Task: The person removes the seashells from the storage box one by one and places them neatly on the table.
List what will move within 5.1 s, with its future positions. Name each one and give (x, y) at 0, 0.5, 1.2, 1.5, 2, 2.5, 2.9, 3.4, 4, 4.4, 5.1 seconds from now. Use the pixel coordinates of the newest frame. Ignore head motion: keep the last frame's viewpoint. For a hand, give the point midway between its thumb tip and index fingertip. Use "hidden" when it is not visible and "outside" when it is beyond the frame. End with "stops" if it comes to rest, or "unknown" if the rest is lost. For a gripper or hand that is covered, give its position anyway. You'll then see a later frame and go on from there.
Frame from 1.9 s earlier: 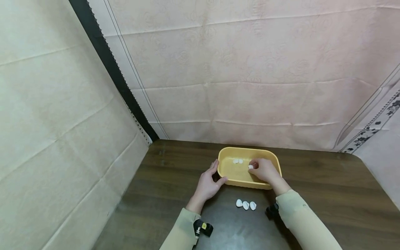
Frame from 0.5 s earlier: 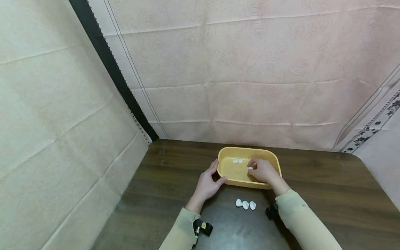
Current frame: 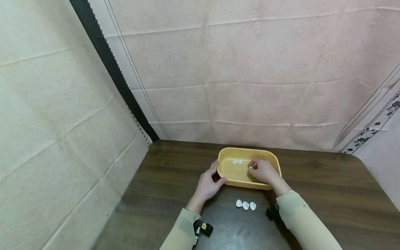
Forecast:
white seashell: (251, 168) (251, 168) (251, 168) (251, 169) (250, 168) (249, 167) (248, 166) (247, 166) (246, 163) (248, 160) (252, 166)
right hand: (247, 169) (248, 169) (248, 170) (248, 170) (247, 169) (246, 168) (245, 166) (245, 166) (244, 163) (245, 160) (250, 165)

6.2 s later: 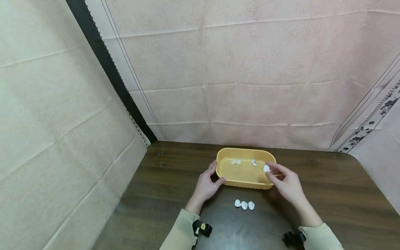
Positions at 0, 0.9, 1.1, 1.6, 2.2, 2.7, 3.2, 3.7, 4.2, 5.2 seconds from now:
white seashell: (266, 169) (268, 178) (268, 181) (266, 188) (264, 196) (260, 205) stops
right hand: (264, 169) (266, 178) (266, 181) (263, 189) (262, 197) (258, 205) stops

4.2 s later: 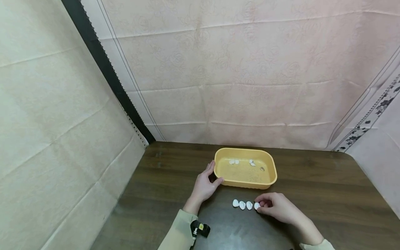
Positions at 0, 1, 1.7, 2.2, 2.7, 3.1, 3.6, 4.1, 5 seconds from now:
right hand: (254, 207) (254, 207) (254, 207) (254, 207) (256, 203) (256, 194) (254, 178) (252, 173) (237, 166)

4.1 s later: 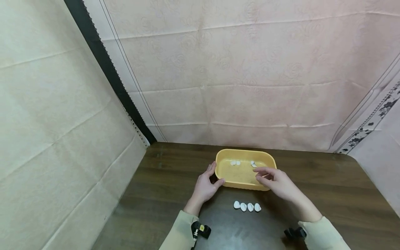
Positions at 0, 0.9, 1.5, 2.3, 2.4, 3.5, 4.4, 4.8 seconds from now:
right hand: (253, 174) (238, 168) (232, 162) (229, 167) (229, 167) (229, 165) (229, 168) (228, 169)

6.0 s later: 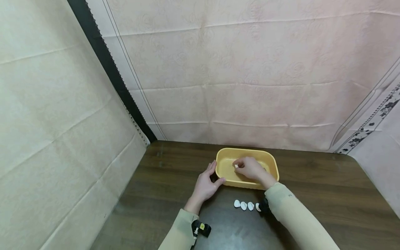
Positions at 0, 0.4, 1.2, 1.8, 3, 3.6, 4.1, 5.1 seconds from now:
white seashell: (236, 166) (239, 166) (239, 168) (244, 167) (269, 194) (269, 204) (268, 206) (267, 206)
right hand: (232, 167) (236, 168) (235, 169) (241, 168) (266, 195) (266, 205) (264, 208) (264, 209)

